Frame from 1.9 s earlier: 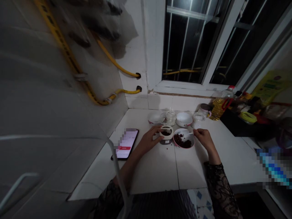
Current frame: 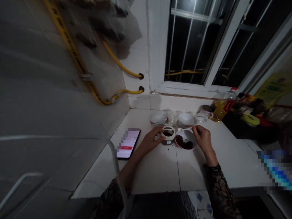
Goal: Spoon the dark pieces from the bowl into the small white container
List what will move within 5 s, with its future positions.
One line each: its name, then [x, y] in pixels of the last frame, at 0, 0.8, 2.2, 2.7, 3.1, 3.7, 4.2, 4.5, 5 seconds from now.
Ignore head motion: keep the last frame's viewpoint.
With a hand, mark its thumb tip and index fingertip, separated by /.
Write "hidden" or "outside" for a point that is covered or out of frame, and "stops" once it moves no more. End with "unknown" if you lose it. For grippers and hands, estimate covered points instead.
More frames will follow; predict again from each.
small white plastic spoon: [184, 129] [188, 135] [189, 135] [188, 135] [188, 135] [178, 131] [189, 132] [187, 136] [189, 134]
right hand: [192, 126]/[191, 131] [193, 130]/[194, 137] [193, 129]/[196, 138] [192, 130]/[195, 138] [193, 130]/[195, 138] [183, 128]/[183, 134] [195, 128]/[196, 135] [191, 132]/[192, 137] [193, 129]/[196, 137]

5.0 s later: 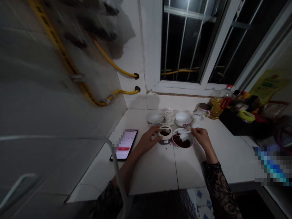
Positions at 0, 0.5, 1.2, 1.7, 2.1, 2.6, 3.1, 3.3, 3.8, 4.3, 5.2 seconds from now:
small white plastic spoon: [186, 133] [186, 132] [185, 133] [185, 132] [177, 127] [184, 130] [186, 136] [187, 135] [186, 134] stops
right hand: [190, 128]/[193, 135] [189, 127]/[192, 135] [189, 128]/[192, 136] [188, 128]/[192, 135] [184, 124]/[184, 131] [191, 126]/[192, 132] [189, 130]/[192, 137] [191, 128]/[194, 136] stops

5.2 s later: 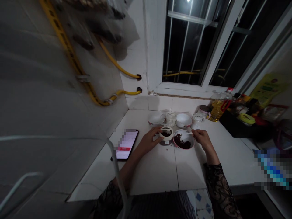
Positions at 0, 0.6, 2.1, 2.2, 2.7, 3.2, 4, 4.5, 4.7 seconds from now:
small white plastic spoon: [187, 133] [177, 130] [186, 134] [186, 134] [186, 134] [177, 127] [189, 133] [188, 137] [189, 136]
right hand: [190, 128]/[194, 136] [184, 129]/[183, 133] [190, 129]/[193, 137] [190, 129]/[193, 137] [190, 129]/[193, 137] [184, 125]/[183, 132] [193, 132]/[195, 137] [192, 131]/[195, 139] [192, 130]/[196, 138]

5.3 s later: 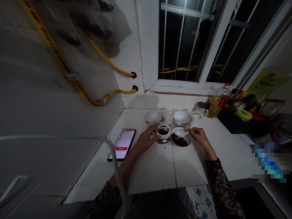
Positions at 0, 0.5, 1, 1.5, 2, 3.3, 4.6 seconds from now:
small white plastic spoon: [184, 134] [184, 133] [184, 133] [178, 126] [180, 127] [185, 133] [167, 129]
right hand: [187, 128]/[192, 136] [187, 127]/[192, 135] [188, 127]/[191, 135] [183, 121]/[187, 130] [186, 124]/[186, 128] [189, 127]/[192, 134] [172, 129]/[174, 133]

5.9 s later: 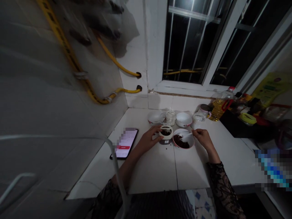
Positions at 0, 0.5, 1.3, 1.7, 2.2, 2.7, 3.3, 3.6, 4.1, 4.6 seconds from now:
small white plastic spoon: [187, 135] [187, 134] [175, 127] [181, 127] [184, 133] [187, 133] [186, 132] [185, 132] [181, 129] [182, 128]
right hand: [190, 129]/[194, 137] [191, 129]/[194, 136] [182, 124]/[182, 132] [188, 125]/[188, 130] [187, 130]/[188, 136] [190, 127]/[194, 135] [189, 127]/[194, 136] [189, 127]/[193, 136] [187, 123]/[189, 133] [189, 126]/[188, 131]

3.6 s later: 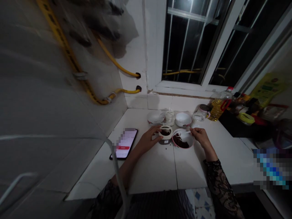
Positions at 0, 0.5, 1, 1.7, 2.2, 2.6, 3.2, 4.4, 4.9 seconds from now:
small white plastic spoon: [185, 132] [180, 129] [181, 128] [186, 135] [188, 132] [186, 133] [186, 133] [175, 128] [187, 130]
right hand: [189, 127]/[192, 135] [186, 123]/[188, 132] [189, 126]/[187, 131] [188, 131]/[191, 138] [191, 127]/[195, 135] [190, 128]/[194, 136] [189, 128]/[193, 135] [182, 126]/[182, 133] [191, 127]/[192, 133]

